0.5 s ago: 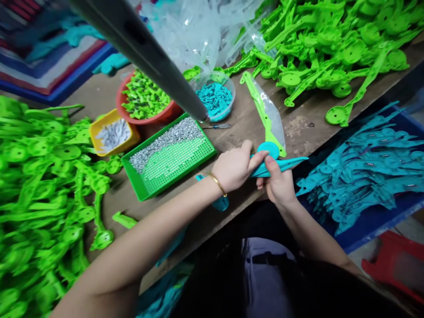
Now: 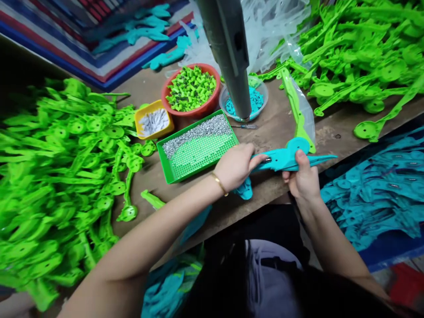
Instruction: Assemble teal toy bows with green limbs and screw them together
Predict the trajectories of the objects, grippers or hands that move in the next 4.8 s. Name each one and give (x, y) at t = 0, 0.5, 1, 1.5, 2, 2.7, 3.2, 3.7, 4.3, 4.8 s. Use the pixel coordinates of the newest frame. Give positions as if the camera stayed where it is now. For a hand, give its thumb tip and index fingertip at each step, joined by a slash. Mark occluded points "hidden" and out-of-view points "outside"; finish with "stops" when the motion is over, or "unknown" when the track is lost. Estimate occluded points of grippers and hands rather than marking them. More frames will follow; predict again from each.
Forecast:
teal toy bow with green limbs: (265, 163) (241, 171) (235, 175) (231, 175) (230, 189) (215, 184) (215, 185) (216, 184) (215, 183) (212, 187)
small teal plastic piece: hidden hidden hidden hidden hidden (261, 89) (253, 147) (251, 165) (242, 168) hidden
left hand: (259, 157)/(249, 160) (221, 182)/(213, 195) (217, 182)/(212, 194) (229, 170)/(225, 186) (213, 191)/(210, 202) (195, 192)/(197, 199) (195, 191)/(195, 196) (195, 190)/(195, 197) (195, 190)/(196, 195) (196, 193)/(191, 200)
right hand: (299, 149)/(294, 162) (307, 142)/(288, 149) (255, 167)/(256, 172) (207, 229)/(217, 229) (222, 231)/(226, 227) (261, 85)/(263, 81) (253, 146)/(255, 140) (244, 163)/(250, 161) (242, 168)/(246, 169) (246, 173)/(242, 167)

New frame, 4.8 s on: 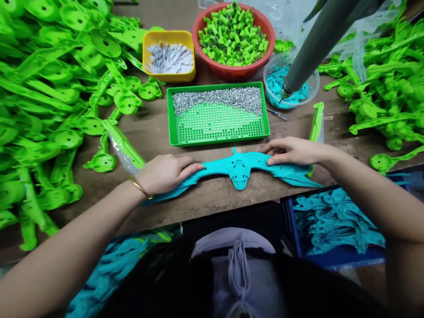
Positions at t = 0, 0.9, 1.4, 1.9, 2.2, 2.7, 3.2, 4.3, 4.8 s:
teal toy bow with green limbs: (239, 168) (246, 169) (255, 174) (237, 173) (221, 175) (223, 174) (226, 175) (215, 172) (234, 161)
dark grey electric screwdriver: (319, 40) (319, 40) (319, 40) (259, 21) (213, 54) (221, 56) (212, 54) (196, 44) (212, 57)
left hand: (202, 167)/(190, 172) (213, 171)/(199, 173) (231, 168)/(220, 166) (163, 151)/(146, 138) (152, 146)/(151, 140) (155, 147)/(154, 144) (158, 145)/(154, 143) (149, 138)/(150, 141) (163, 162)/(158, 149)
right hand: (267, 165)/(260, 156) (259, 161)/(253, 152) (275, 152)/(266, 145) (169, 40)/(179, 25) (134, 74)/(163, 77) (155, 81)/(163, 70) (112, 50)/(136, 53) (94, 40)/(117, 33) (140, 73)/(157, 61)

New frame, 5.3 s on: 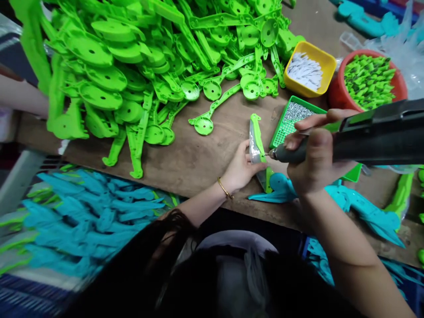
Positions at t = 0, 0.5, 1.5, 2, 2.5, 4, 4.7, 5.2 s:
teal toy bow with green limbs: (335, 194) (338, 189) (299, 182) (340, 199) (312, 183) (332, 199) (312, 183) (343, 196)
dark grey electric screwdriver: (361, 140) (372, 147) (393, 163) (375, 170) (390, 110) (353, 168) (380, 113) (364, 119)
left hand: (270, 165)/(258, 142) (268, 160)/(257, 149) (276, 170)/(260, 154) (275, 170)/(259, 154) (268, 167)/(261, 161) (267, 167)/(261, 160) (255, 180)/(251, 167) (257, 181)/(249, 179)

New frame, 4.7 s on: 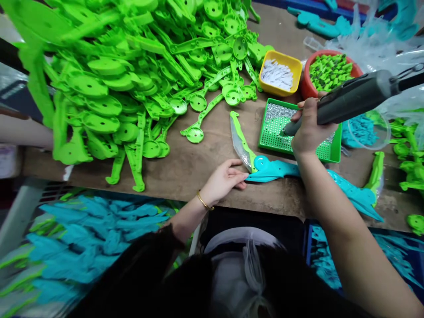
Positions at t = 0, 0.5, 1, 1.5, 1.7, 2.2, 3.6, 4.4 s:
teal toy bow with green limbs: (298, 170) (335, 180) (319, 203) (310, 201) (313, 197) (302, 177) (293, 170) (301, 170)
dark grey electric screwdriver: (341, 102) (335, 107) (345, 186) (318, 175) (310, 172) (350, 108) (347, 143) (364, 114)
left hand: (248, 176)/(243, 166) (249, 177)/(243, 177) (248, 174)/(239, 174) (249, 174)/(237, 174) (248, 175)/(234, 174) (277, 186)/(269, 166) (264, 178)/(258, 164) (275, 174)/(268, 167)
right hand: (312, 100)/(315, 98) (306, 102)/(307, 106) (296, 184)/(313, 160) unknown

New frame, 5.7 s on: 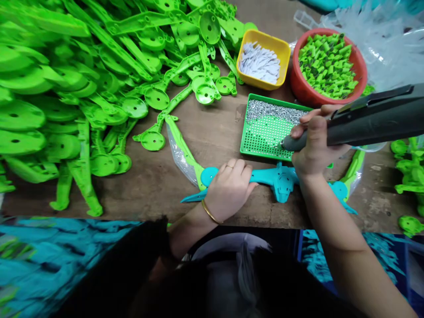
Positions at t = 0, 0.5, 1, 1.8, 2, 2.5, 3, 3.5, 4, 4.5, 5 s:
teal toy bow with green limbs: (282, 181) (273, 191) (271, 189) (276, 190) (276, 190) (274, 192) (281, 192) (281, 192) (281, 192) (282, 189) (278, 184)
dark grey electric screwdriver: (364, 122) (333, 180) (323, 180) (344, 130) (355, 131) (351, 202) (363, 153) (372, 119) (372, 118) (364, 120) (422, 145)
left hand: (255, 183)/(250, 168) (252, 187)/(234, 172) (254, 188)/(234, 174) (240, 159)/(238, 163) (238, 159)/(234, 161) (250, 175)/(242, 167) (226, 167)/(226, 167) (223, 174)/(224, 177) (260, 140)/(267, 123) (288, 220)/(274, 177) (284, 205)/(269, 169)
right hand: (312, 120)/(315, 108) (311, 189)/(321, 156) (304, 195)/(311, 151) (288, 132)/(295, 125) (304, 131)/(311, 119) (283, 200)/(303, 174) unknown

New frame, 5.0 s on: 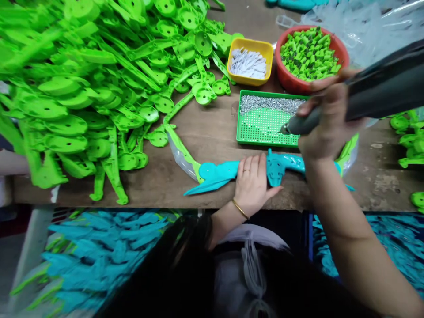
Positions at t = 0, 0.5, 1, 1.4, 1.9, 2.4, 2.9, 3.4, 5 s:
teal toy bow with green limbs: (274, 167) (272, 166) (269, 168) (267, 165) stops
dark grey electric screwdriver: (364, 95) (359, 181) (362, 125) (364, 95) (366, 94) (382, 145) (385, 93) (372, 96) (380, 94)
left hand: (282, 187)/(265, 155) (281, 184)/(263, 152) (279, 185)/(262, 156) (285, 170)/(278, 154) (288, 169)/(279, 151) stops
right hand: (329, 93)/(334, 85) (317, 182)/(338, 164) unknown

